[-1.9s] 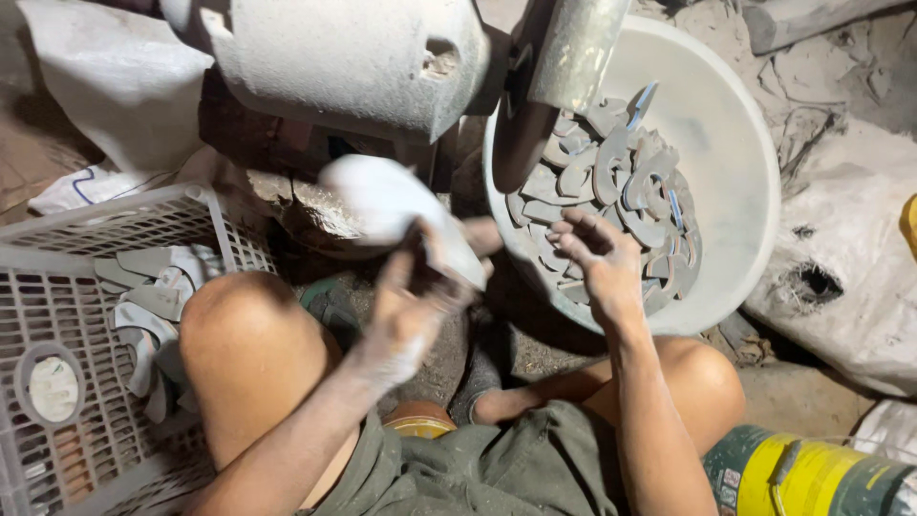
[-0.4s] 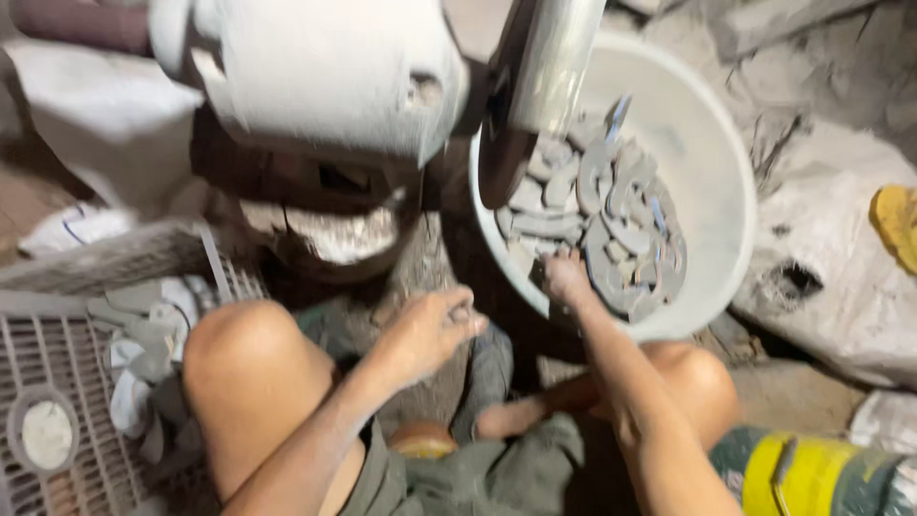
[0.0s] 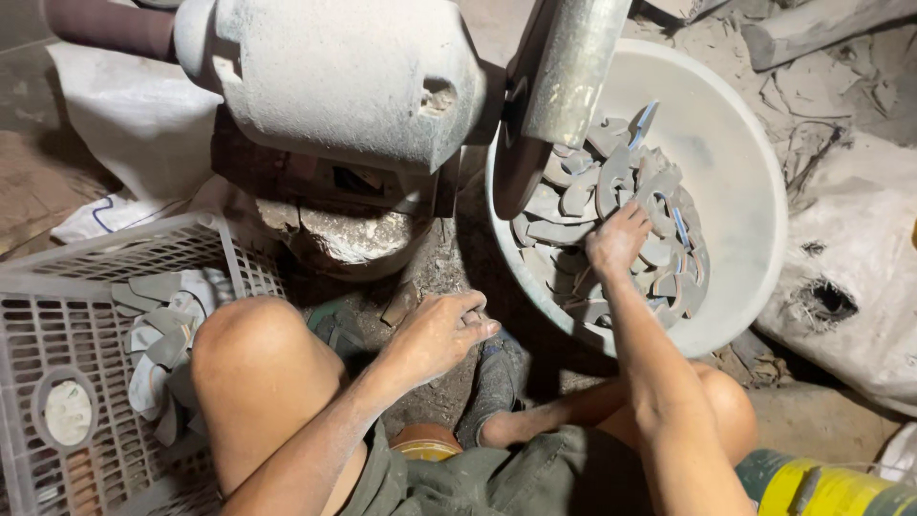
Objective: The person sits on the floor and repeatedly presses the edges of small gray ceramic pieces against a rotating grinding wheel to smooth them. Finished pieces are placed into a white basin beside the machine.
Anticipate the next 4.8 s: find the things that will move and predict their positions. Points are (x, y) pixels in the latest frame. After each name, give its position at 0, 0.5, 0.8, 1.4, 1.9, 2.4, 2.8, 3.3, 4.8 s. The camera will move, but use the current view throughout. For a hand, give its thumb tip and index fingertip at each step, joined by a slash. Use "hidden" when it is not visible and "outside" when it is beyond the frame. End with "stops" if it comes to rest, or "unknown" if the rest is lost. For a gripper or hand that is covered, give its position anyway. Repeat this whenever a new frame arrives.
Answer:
gray curved ceramic piece with orange-striped edge: hidden (576, 204) (555, 307) (525, 230) (510, 222) (510, 223) (507, 231) (503, 302) (503, 254)
left hand: (496, 327)/(482, 315) (487, 326)/(482, 305) (518, 344)/(515, 270) (525, 280)/(514, 251) (521, 242)/(521, 234) (520, 234)/(522, 248) (516, 255)/(520, 254) (502, 374)/(492, 344) (495, 310)/(474, 281)
right hand: (593, 231)/(629, 204) (596, 231)/(599, 215) (608, 314)/(584, 272) (550, 210)/(546, 178) (530, 194)/(526, 158) (524, 191)/(521, 161) (518, 207)/(518, 175) (518, 312)/(520, 253) (507, 262)/(511, 223)

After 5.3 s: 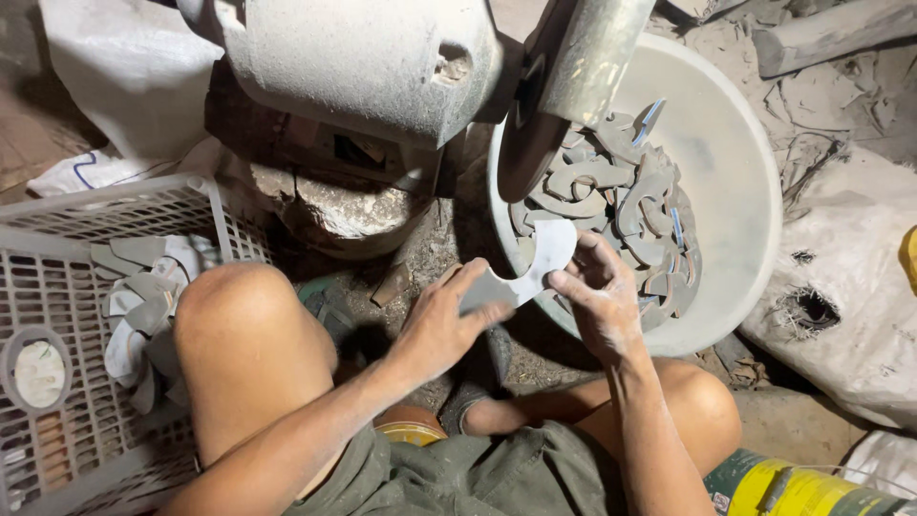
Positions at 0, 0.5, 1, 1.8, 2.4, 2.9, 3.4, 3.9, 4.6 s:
gray curved ceramic piece with orange-striped edge: (527, 281) (538, 197) (528, 207) (513, 221) (510, 265) (535, 201) (509, 230) (520, 223) (507, 259)
left hand: (511, 305)/(486, 257) (542, 268)/(536, 244) (537, 243)/(535, 236) (520, 257)/(518, 254) (516, 340)/(496, 313) (538, 262)/(537, 242) (515, 282)/(512, 276) (521, 288)/(518, 279) (508, 328)/(496, 312)
right hand: (555, 274)/(559, 233) (552, 209)/(565, 166) (541, 182)/(555, 140) (523, 200)/(533, 168) (532, 278)/(538, 239) (553, 190)/(564, 148) (516, 215)/(525, 179) (539, 220)/(545, 181) (530, 261)/(536, 221)

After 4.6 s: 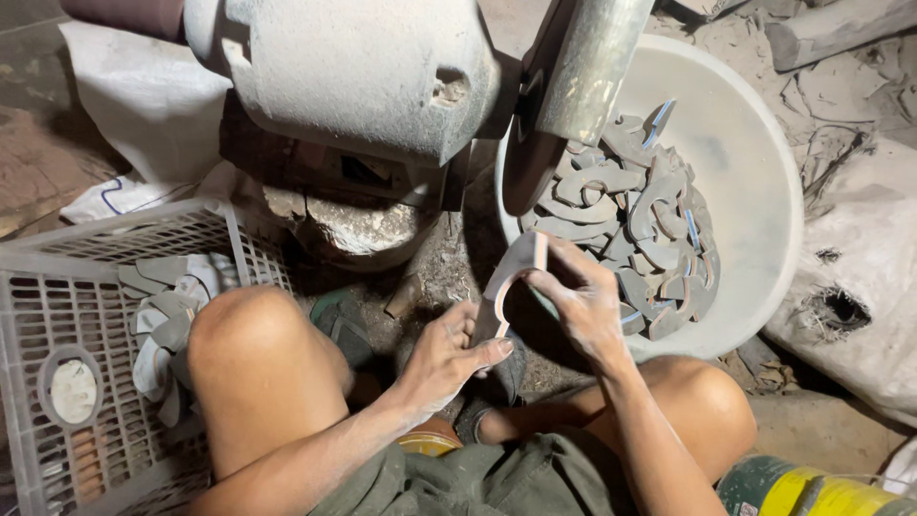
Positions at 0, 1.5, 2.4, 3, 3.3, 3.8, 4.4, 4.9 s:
gray curved ceramic piece with orange-striped edge: (509, 272) (306, 288) hidden hidden hidden hidden hidden hidden
gray curved ceramic piece with blue-striped edge: hidden hidden (538, 252) (547, 243) (543, 226) (519, 228) (516, 231) (515, 286)
left hand: (511, 344)/(500, 326) (363, 392)/(411, 272) (509, 288)/(516, 296) (535, 309)/(526, 279) (533, 284)/(528, 255) (522, 260)/(514, 257) (520, 261)/(504, 245) (511, 364)/(494, 307)
right hand: (532, 275)/(538, 234) (596, 247)/(596, 238) (564, 288)/(574, 282) (576, 239)/(574, 197) (564, 212)/(565, 170) (542, 194)/(540, 157) (534, 191)/(536, 158) (528, 295)/(532, 243)

